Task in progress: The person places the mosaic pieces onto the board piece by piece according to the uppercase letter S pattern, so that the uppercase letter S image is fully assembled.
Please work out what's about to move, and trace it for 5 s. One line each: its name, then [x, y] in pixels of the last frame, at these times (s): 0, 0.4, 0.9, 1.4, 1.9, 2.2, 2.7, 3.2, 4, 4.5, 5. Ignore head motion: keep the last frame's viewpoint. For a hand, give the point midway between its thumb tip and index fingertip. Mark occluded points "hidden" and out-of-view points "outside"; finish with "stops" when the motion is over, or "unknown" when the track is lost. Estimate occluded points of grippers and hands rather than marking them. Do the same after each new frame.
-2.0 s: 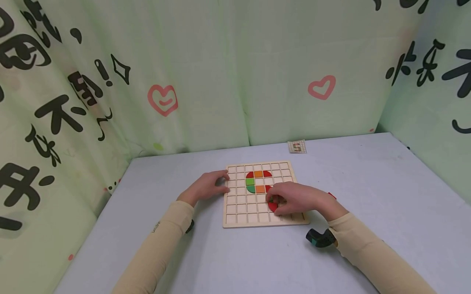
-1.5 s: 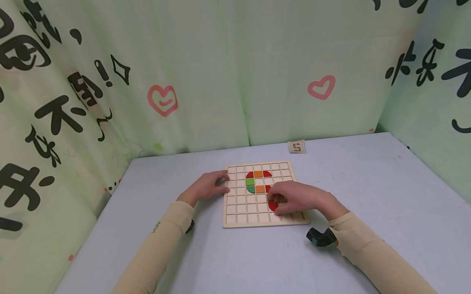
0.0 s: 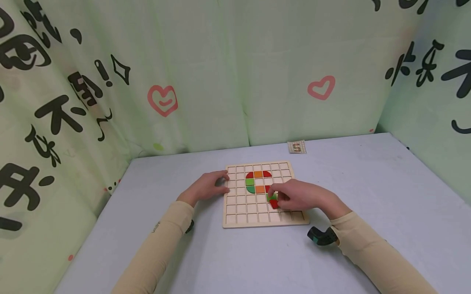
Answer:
orange square mosaic piece: hidden hidden hidden hidden [313, 198] [313, 198] [312, 198] [312, 197] [309, 194] [307, 192] [303, 185]
right hand: [281, 200] [279, 203] [279, 206] [281, 202] [304, 187] [307, 188] [312, 195] [315, 197] [313, 193] [310, 191] [305, 185]

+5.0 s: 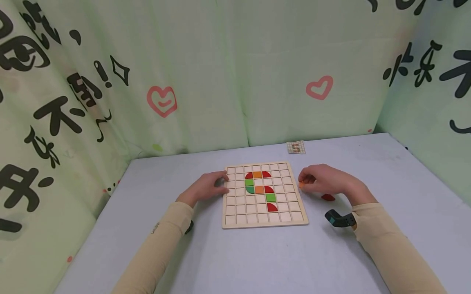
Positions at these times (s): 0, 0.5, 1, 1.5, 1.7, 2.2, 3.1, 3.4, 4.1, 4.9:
orange square mosaic piece: [302, 185] [271, 199] [263, 205] stops
right hand: [305, 186] [275, 199] [266, 206] [266, 207] [266, 206] [266, 207] [265, 207] [265, 207] [276, 205] [276, 206]

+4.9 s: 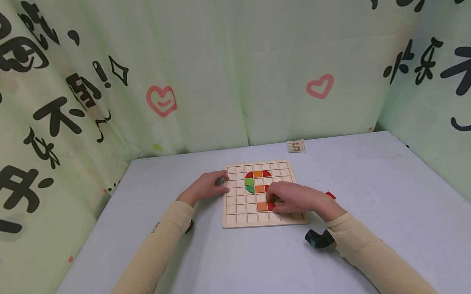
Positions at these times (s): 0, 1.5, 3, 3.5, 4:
red quarter-circle mosaic piece: [330, 195] [330, 195] [325, 196] [315, 189] [310, 190]
right hand: [276, 205] [277, 205] [329, 194] [320, 188] [314, 190]

